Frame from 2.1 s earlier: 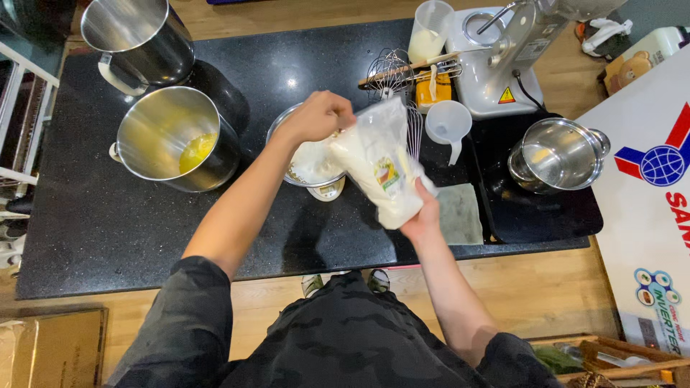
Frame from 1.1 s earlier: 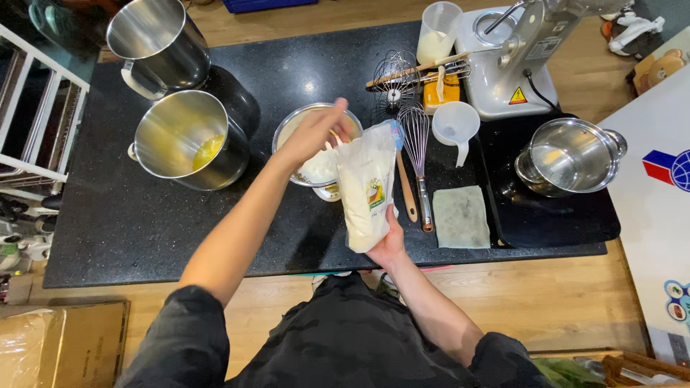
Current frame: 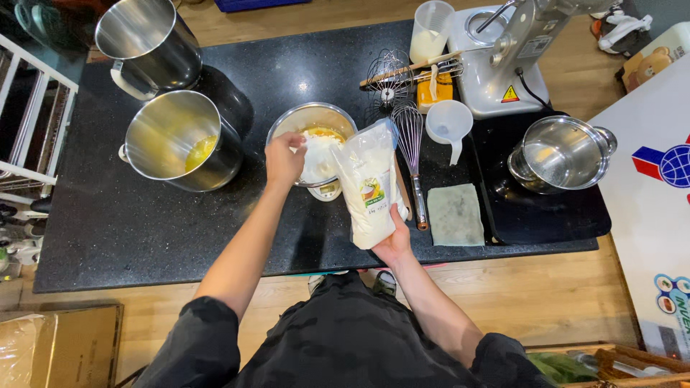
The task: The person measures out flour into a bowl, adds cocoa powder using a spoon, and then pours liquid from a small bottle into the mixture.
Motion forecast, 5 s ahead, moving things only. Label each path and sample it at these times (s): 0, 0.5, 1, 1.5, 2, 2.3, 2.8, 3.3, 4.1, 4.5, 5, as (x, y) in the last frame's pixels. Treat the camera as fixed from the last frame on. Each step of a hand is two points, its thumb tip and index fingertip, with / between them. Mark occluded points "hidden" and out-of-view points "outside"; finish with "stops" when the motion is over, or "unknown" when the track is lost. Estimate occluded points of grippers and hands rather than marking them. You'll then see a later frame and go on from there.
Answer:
clear plastic bag of flour: (368, 184) (368, 186) (370, 187) (373, 203) (377, 220) (370, 228) (358, 230) (352, 234) (360, 233) (358, 235) (354, 233)
left hand: (305, 146)/(303, 141) (307, 162)/(305, 143) (341, 153)/(331, 164) (369, 180)/(361, 192) (368, 196)/(364, 204) (356, 208)/(357, 211) (338, 216)/(344, 222) (343, 219)/(347, 227) (354, 227)/(346, 220) (349, 224)/(339, 233) (336, 217)/(342, 227)
right hand: (392, 200)/(374, 198) (392, 202)/(375, 199) (398, 200)/(372, 200) (392, 212)/(363, 240) (383, 182)/(379, 175) (377, 186)/(376, 188) (359, 198)/(356, 192) (356, 227)/(357, 211) (354, 214)/(362, 211) (359, 218)/(359, 206) (350, 208)/(363, 209)

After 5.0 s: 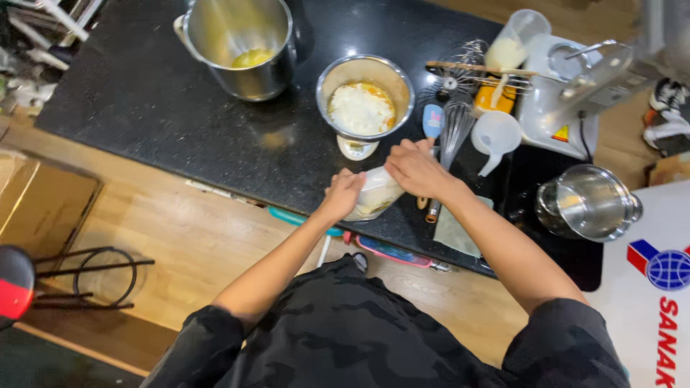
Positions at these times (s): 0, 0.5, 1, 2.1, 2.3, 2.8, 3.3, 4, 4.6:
clear plastic bag of flour: (375, 194) (347, 203) (231, 250) (338, 275) (380, 254) (380, 220) hidden hidden hidden
pink storage box lid: (347, 236) (347, 236) (347, 236) (347, 236) (347, 236) (347, 236) (347, 236) (344, 224) (392, 245)
left hand: (363, 173)/(362, 187) (326, 192)/(329, 189) (210, 230)/(212, 230) (325, 253)/(321, 246) (336, 258)/(341, 259) (336, 257)/(340, 258) (340, 264)/(343, 264) (348, 242)/(353, 246) (363, 240)/(359, 241)
right hand: (384, 168)/(395, 174) (346, 170)/(365, 178) (227, 217)/(245, 225) (344, 261)/(357, 263) (390, 248)/(403, 256) (386, 218)/(390, 221) (397, 235)/(389, 238) (347, 211)/(362, 208) (441, 253)/(444, 259)

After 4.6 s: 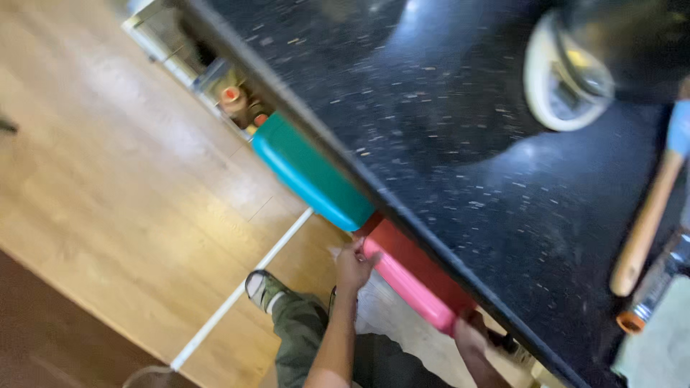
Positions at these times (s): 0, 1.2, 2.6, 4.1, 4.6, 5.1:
pink storage box lid: (415, 275) hidden hidden hidden hidden (432, 292)
plastic tub of cocoa powder: hidden hidden hidden (535, 333) outside outside
translucent bluish tub lid: hidden hidden hidden (541, 330) outside outside
left hand: (381, 251)/(372, 249) (580, 181)/(582, 119) outside outside outside unknown
right hand: (466, 308)/(462, 316) (616, 204)/(660, 164) outside (535, 361)/(539, 374) outside unknown

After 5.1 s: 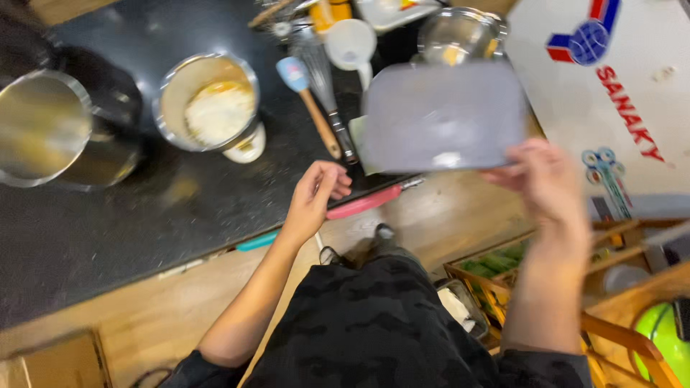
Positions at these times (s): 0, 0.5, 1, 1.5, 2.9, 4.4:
plastic tub of cocoa powder: (444, 125) (188, 232) (149, 236) (146, 233) (160, 224) (160, 224)
translucent bluish tub lid: (444, 116) (185, 226) (143, 230) (115, 237) (72, 254) (74, 257)
small spoon: hidden hidden hidden hidden (135, 222) (134, 237)
left hand: (334, 171)/(343, 173) (151, 266)/(143, 270) (166, 264)/(188, 266) (132, 260)/(140, 270) (94, 286)/(89, 291) (98, 265)/(107, 267)
right hand: (511, 150)/(523, 156) (226, 245)/(233, 243) (175, 255)/(175, 212) (173, 258)/(169, 211) (144, 223)/(146, 222) (136, 228)/(142, 224)

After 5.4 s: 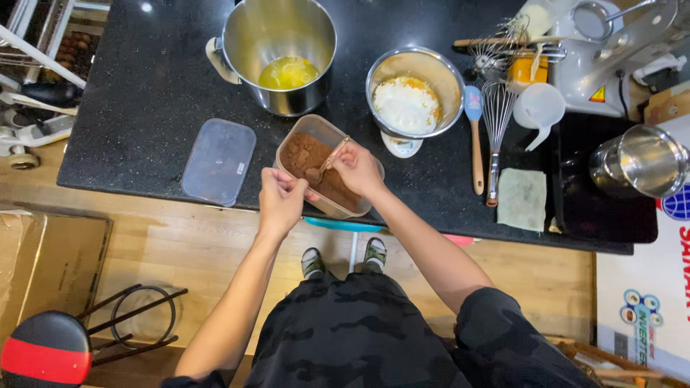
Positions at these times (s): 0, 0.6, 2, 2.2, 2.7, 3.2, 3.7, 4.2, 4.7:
plastic tub of cocoa powder: (328, 167) (360, 145) (352, 150) (354, 150) (359, 145) stops
small spoon: (327, 164) (413, 102) (372, 157) (374, 157) (422, 93) (438, 75) (376, 151) (374, 151) (441, 75)
left hand: (310, 185)/(298, 181) (341, 156)/(326, 153) (334, 161)/(323, 158) (337, 157)/(324, 155) (340, 151)/(325, 150) (337, 157)/(322, 155) (343, 159)/(329, 156) (342, 158)/(327, 155) (334, 150)/(321, 151)
right hand: (329, 160)/(330, 157) (420, 102)/(421, 102) (376, 160)/(378, 157) (380, 154)/(381, 152) (428, 89)/(431, 91) (442, 79)/(440, 75) (384, 148)/(387, 145) (380, 147)/(379, 143) (452, 76)/(455, 74)

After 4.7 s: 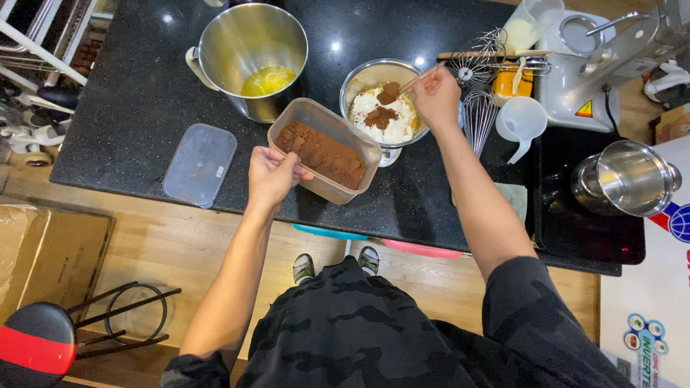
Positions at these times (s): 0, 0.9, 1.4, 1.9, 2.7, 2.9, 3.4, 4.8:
small spoon: (405, 85) (351, 159) (347, 164) (353, 141) (394, 83) (353, 138) (338, 156) (366, 113)
right hand: (416, 86)/(418, 85) (349, 159)/(350, 155) (347, 156)/(346, 155) (360, 128)/(361, 125) (398, 87)/(398, 89) (357, 130)/(353, 127) (338, 150)/(341, 149) (371, 109)/(371, 103)

